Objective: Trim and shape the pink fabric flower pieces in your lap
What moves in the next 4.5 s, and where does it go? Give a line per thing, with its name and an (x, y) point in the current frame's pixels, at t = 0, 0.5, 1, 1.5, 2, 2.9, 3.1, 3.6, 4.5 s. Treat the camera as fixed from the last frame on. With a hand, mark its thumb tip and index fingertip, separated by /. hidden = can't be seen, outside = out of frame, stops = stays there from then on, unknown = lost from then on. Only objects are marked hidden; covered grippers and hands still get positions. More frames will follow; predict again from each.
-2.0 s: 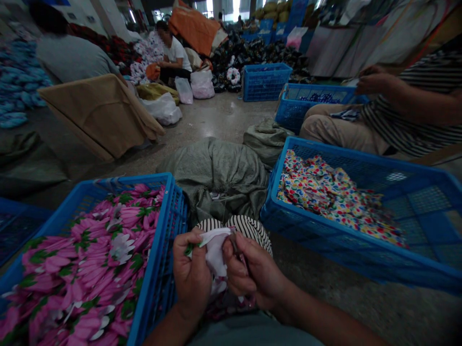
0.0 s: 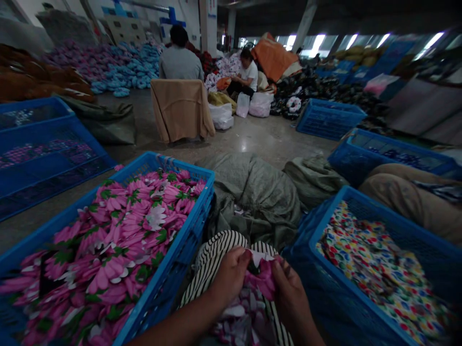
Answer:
pink and white fabric flower piece: (261, 270) (262, 269) (156, 212) hidden hidden hidden hidden hidden hidden
pink and white fabric flower piece: hidden hidden (243, 279) (240, 274) (248, 283) (265, 286) (263, 287) (259, 294) (259, 286)
left hand: (253, 249)/(255, 263) (256, 261)/(265, 264) unknown
right hand: (270, 259)/(269, 266) (277, 261)/(272, 276) (286, 259)/(286, 270) (280, 259)/(276, 269) (265, 277)/(268, 285) (287, 277)/(279, 274) (281, 274)/(278, 280) (287, 272)/(280, 274) (287, 286)/(276, 283)

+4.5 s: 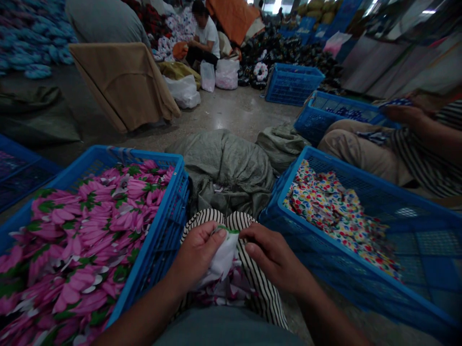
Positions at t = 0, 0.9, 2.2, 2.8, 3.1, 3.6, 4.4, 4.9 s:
pink and white fabric flower piece: (223, 254) (225, 259) (222, 241) (223, 242) (231, 244) (232, 264) (226, 260) (226, 258)
small dark thread snips: (245, 240) hidden hidden hidden hidden (256, 233) (248, 247) hidden
left hand: (227, 232)/(225, 243) (229, 236)/(228, 246) (218, 249)/(224, 247) (219, 247)/(225, 246) (233, 261)/(237, 244) (231, 235)/(226, 241) (232, 234)/(231, 248) (227, 230)/(226, 239)

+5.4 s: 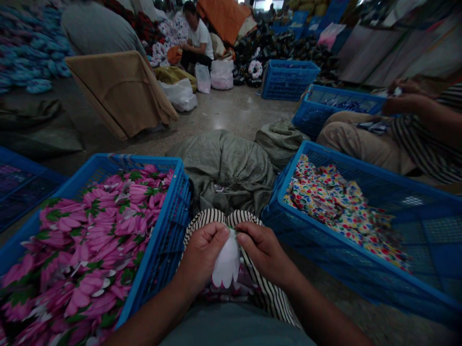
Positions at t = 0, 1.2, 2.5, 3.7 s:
pink and white fabric flower piece: (227, 259) (229, 228) (246, 252) (240, 258)
left hand: (229, 229)/(229, 240) (220, 211)/(217, 212) (244, 227)/(239, 227) (237, 221)/(234, 226)
right hand: (238, 236)/(233, 241) (247, 228)/(241, 233) (246, 239)/(247, 247) (252, 236)/(244, 237)

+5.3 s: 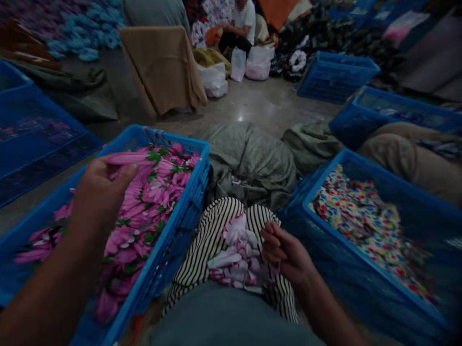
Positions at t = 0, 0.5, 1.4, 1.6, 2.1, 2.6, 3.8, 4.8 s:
pink and white fabric flower piece: (235, 229) (240, 227) (252, 225) (249, 224) (259, 239) (256, 229) (265, 245) (263, 242)
small dark thread snips: hidden hidden hidden (270, 226) (285, 224) (287, 234) (288, 248) (291, 246)
left hand: (137, 171)/(126, 161) (239, 227)/(234, 225) (233, 202)/(231, 195) (256, 221)/(250, 216) (257, 225)/(251, 230) (257, 221)/(253, 214) (255, 245)/(263, 249) (252, 245)/(262, 247)
right hand: (271, 226)/(272, 235) (290, 225)/(290, 233) (269, 218)/(266, 223) (258, 227)/(259, 228) (270, 221)/(273, 215) (268, 230)/(267, 238) (291, 235)/(275, 250) (294, 230)/(282, 250)

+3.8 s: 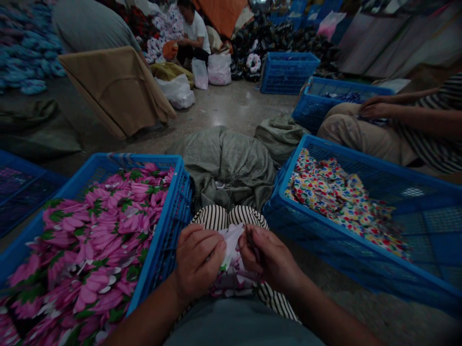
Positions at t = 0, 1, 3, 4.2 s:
pink and white fabric flower piece: (229, 248) (229, 245) (215, 235) hidden
left hand: (220, 251)/(228, 252) (218, 251)/(227, 250) (194, 213)/(219, 236) (208, 244)/(207, 239)
right hand: (253, 230)/(243, 249) (256, 224)/(251, 247) (226, 236)/(228, 233) (250, 218)/(252, 235)

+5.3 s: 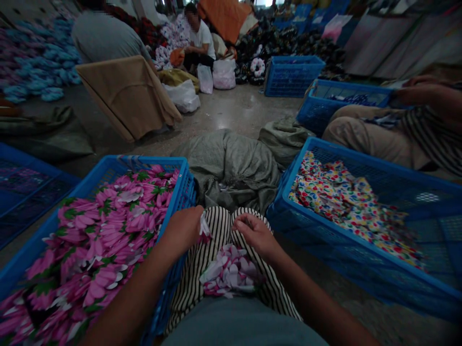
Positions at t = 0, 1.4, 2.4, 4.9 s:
pink and white fabric flower piece: (204, 227) (230, 224) (233, 248) hidden
left hand: (202, 225)/(203, 228) (225, 215)/(225, 218) (238, 229)/(234, 235) unknown
right hand: (235, 222)/(235, 227) (235, 228)/(234, 218) (238, 233)/(238, 229) (276, 217)/(273, 214)

